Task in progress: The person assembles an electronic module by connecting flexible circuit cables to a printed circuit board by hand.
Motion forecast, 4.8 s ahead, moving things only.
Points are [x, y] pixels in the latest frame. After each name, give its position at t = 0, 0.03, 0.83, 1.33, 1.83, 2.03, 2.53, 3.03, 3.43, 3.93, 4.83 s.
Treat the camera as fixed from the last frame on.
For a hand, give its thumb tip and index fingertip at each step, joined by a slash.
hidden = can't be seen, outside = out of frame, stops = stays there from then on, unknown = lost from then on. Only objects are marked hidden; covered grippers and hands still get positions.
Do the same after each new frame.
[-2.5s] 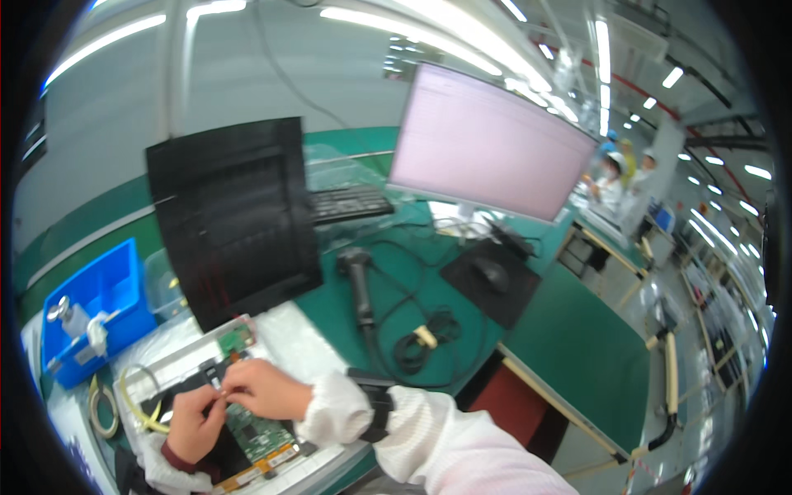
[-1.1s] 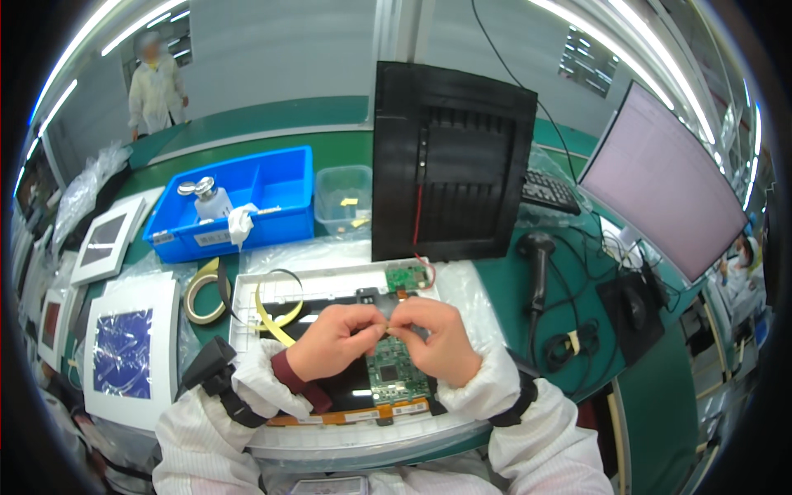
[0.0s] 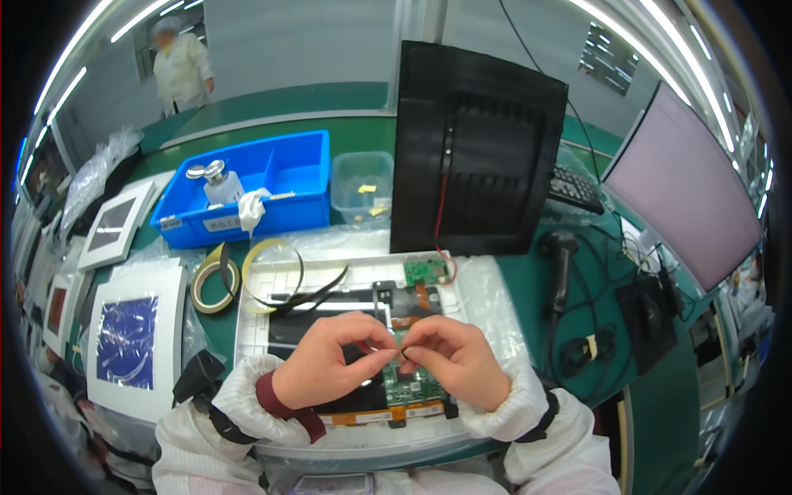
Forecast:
small piece of black tape: [401, 353] [401, 353] [401, 357] [399, 358] [395, 350] [396, 350] [397, 350] [398, 350] [419, 322] [419, 306] [422, 312]
left hand: [388, 358]/[392, 349] [388, 358]/[392, 350] [389, 364]/[391, 355] [387, 362]/[389, 355] [386, 356]/[387, 352] [387, 357]/[388, 352] [387, 358]/[389, 351] [390, 357]/[389, 351] [366, 313]/[366, 311] [332, 180]/[337, 179] [418, 310]/[409, 312]
right hand: [407, 355]/[400, 345] [407, 355]/[401, 345] [407, 358]/[408, 353] [405, 358]/[408, 355] [405, 355]/[407, 347] [404, 357]/[405, 349] [403, 360]/[404, 352] [404, 358]/[406, 351] [426, 329]/[425, 323] [430, 317]/[427, 312] [427, 322]/[432, 317]

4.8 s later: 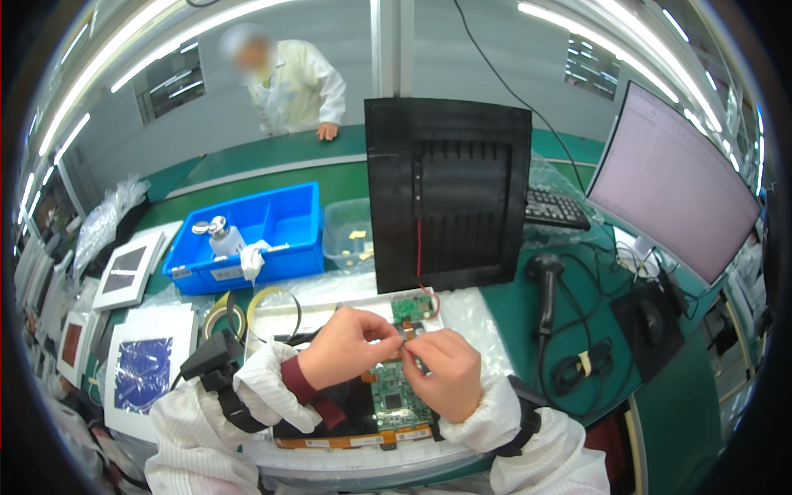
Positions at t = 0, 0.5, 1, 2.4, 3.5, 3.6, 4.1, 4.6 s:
small piece of black tape: [403, 345] [391, 356] [388, 355] [381, 367] [399, 358] [398, 357] [388, 360] hidden
left hand: [399, 344]/[393, 346] [381, 359]/[380, 355] [350, 353]/[351, 349] [361, 388]/[372, 375] [395, 395]/[394, 372] [396, 392]/[397, 365] [387, 389]/[380, 380] [321, 332]/[316, 332]
right hand: [409, 354]/[412, 349] [403, 360]/[408, 351] [399, 359]/[407, 356] [389, 366]/[393, 364] [415, 365]/[414, 359] [417, 367]/[408, 359] [406, 377]/[395, 365] [397, 380]/[388, 372]

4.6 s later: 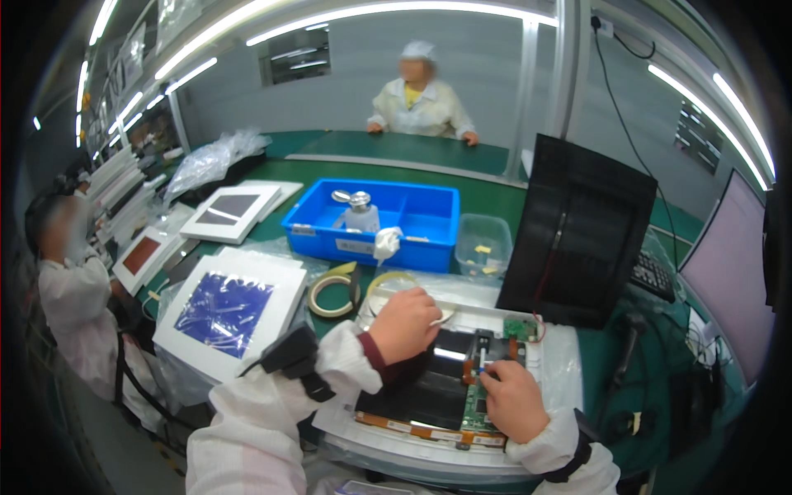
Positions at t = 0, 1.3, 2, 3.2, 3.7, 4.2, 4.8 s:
long black tape strip with yellow backing: [377, 309] [393, 331] [398, 337] [406, 329] stops
left hand: [440, 329]/[436, 327] [486, 379]/[487, 376] [488, 386]/[488, 385] [475, 334]/[474, 326] [486, 394]/[487, 391] stops
right hand: [492, 392]/[486, 383] [505, 384]/[503, 372] [498, 388]/[499, 380] [504, 388]/[502, 381] [499, 391]/[495, 385] [500, 386]/[502, 378] [496, 389]/[498, 382]

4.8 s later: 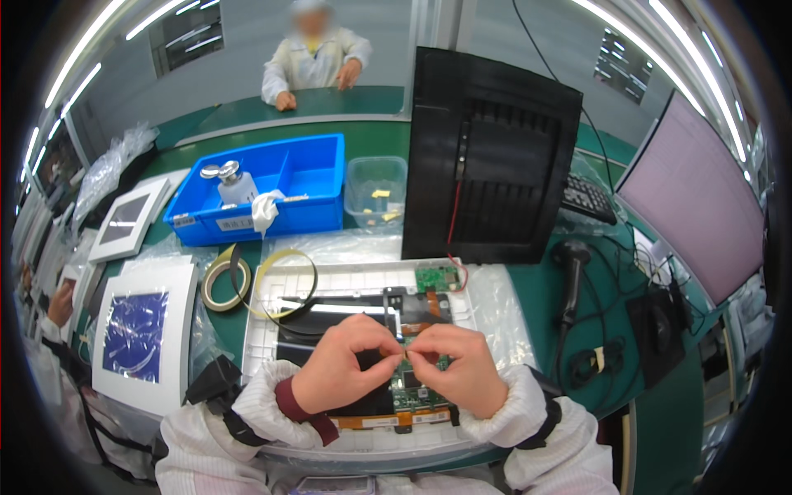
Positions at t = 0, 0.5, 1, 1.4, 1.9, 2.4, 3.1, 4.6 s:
small piece of black tape: [405, 351] [421, 329] [420, 329] [422, 320] [436, 305] [440, 302] [440, 309] [428, 328]
left hand: [397, 364]/[396, 356] [377, 311]/[373, 305] [412, 332]/[407, 326] [408, 322]/[407, 317] [424, 297]/[417, 292] [407, 285]/[407, 279] [388, 228]/[385, 225] [205, 331]/[206, 325]
right hand: [411, 358]/[411, 349] [428, 336]/[423, 334] [424, 334]/[423, 330] [428, 327]/[425, 324] [442, 313]/[436, 308] [441, 311]/[438, 307] [447, 309]/[438, 311] [448, 310]/[434, 318]

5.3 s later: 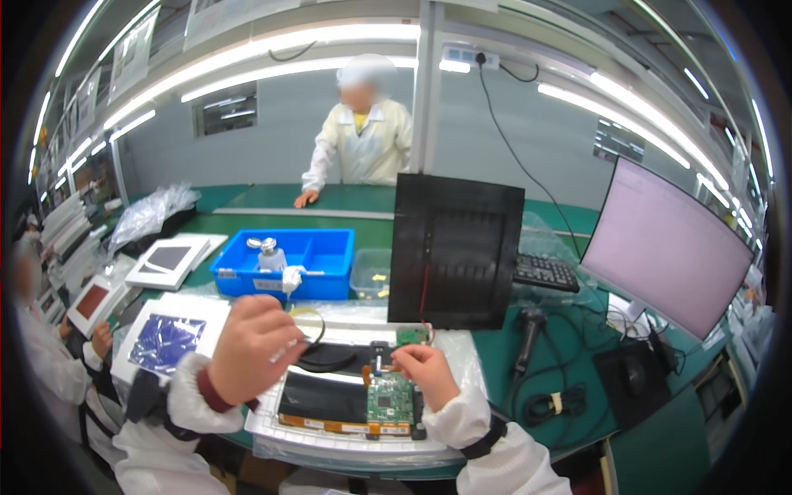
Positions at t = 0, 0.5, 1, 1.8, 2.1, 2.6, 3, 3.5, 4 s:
small piece of black tape: [389, 359] [392, 378] [390, 366] [381, 367] [382, 367] [380, 374] [386, 368] [379, 383] [379, 388]
left hand: [297, 347]/[297, 340] [358, 385]/[358, 376] [385, 373]/[381, 359] [381, 383]/[379, 372] [379, 382]/[377, 371] [378, 383]/[378, 369] [362, 368]/[367, 360] [359, 400]/[370, 396] unknown
right hand: [394, 356]/[391, 359] [397, 382]/[399, 381] [420, 321]/[421, 319] [387, 372]/[387, 363] [390, 366]/[392, 360] [387, 369]/[391, 365] [394, 369]/[398, 364] [381, 387]/[388, 384] [383, 390]/[389, 387]

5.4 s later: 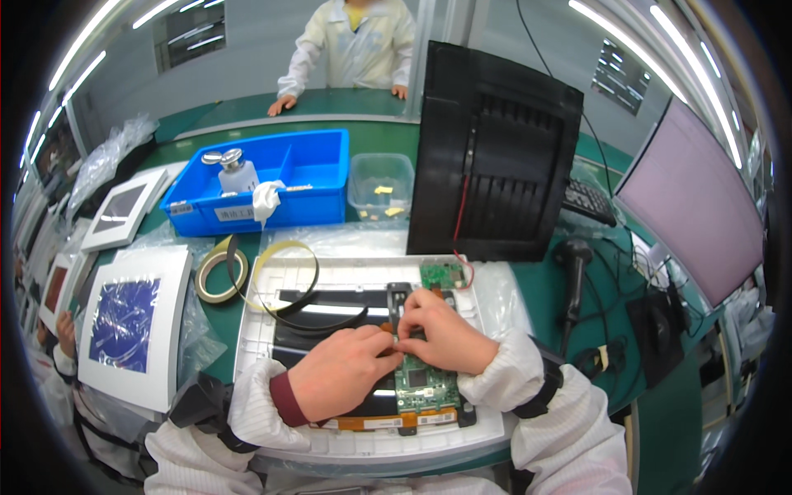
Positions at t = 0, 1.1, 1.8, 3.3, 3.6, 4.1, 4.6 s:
long black tape strip with yellow backing: [277, 313] [277, 313] [262, 305] [265, 353] [264, 353] [260, 363] [261, 368]
left hand: [374, 375]/[396, 361] [370, 365]/[393, 347] [339, 325]/[337, 323] [377, 415]/[370, 414] [382, 417]/[376, 412] [386, 422]/[380, 419] [391, 417]/[382, 418]
right hand: [400, 348]/[409, 341] [402, 331]/[405, 329] [430, 367]/[411, 359] [458, 402]/[466, 402] [457, 404]/[465, 403] [454, 405]/[460, 405] [454, 402]/[458, 404]

